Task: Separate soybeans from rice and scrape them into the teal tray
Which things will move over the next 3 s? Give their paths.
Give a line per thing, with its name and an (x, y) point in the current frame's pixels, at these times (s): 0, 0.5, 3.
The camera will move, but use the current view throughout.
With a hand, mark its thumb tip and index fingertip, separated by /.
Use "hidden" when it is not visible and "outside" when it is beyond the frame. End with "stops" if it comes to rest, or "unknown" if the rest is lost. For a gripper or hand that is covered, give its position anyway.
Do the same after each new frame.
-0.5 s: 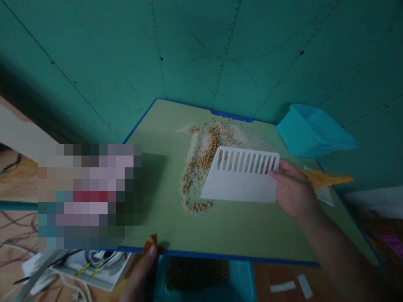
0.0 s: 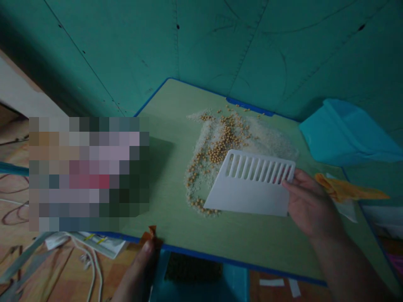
white slotted plastic scraper: (253, 184) (248, 189) (246, 196)
right hand: (281, 179)/(281, 169) (277, 183)/(274, 172) (275, 190)/(271, 181)

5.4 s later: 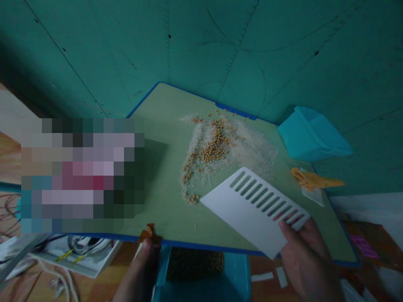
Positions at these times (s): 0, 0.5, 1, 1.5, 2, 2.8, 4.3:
white slotted plastic scraper: (255, 210) (262, 196) (225, 171) (224, 177) (220, 185) (216, 196) (251, 193)
teal tray holding beans: hidden hidden (194, 265) (191, 269) (192, 271) (195, 274) (191, 280)
loose yellow soybeans: (214, 147) (214, 147) (218, 132) (217, 139) (216, 144) stops
right hand: (281, 217)/(282, 197) (283, 205)/(286, 188) (248, 168)/(250, 160) (245, 174)/(247, 166) (243, 178)/(242, 166) (240, 185)/(239, 176) (273, 194)/(278, 185)

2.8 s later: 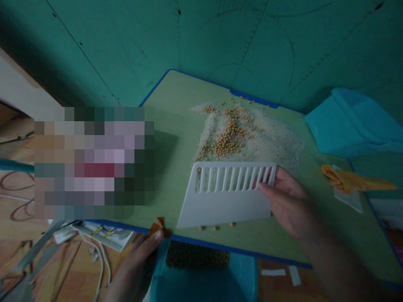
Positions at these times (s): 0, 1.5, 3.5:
white slotted plastic scraper: (229, 193) (270, 192) (262, 207)
teal tray holding beans: (205, 272) (201, 278) (186, 263)
left hand: (166, 228)/(166, 224) (168, 228)/(174, 225) (146, 224)/(153, 222)
right hand: (258, 183)/(257, 172) (298, 196)/(305, 185) (296, 212)/(296, 198)

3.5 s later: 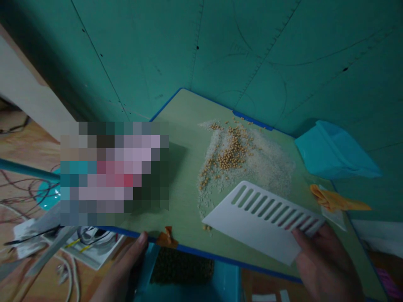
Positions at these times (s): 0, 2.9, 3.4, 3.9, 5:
white slotted plastic scraper: (263, 220) (275, 174) (239, 164) (237, 173) (228, 190)
teal tray holding beans: (189, 277) hidden hidden hidden (205, 281)
loose yellow soybeans: (231, 152) (234, 148) (241, 131) (239, 138) (239, 148)
right hand: (293, 225)/(293, 213) (308, 184)/(310, 173) (261, 165)/(263, 160) (261, 170)/(262, 163) (253, 183)/(251, 175)

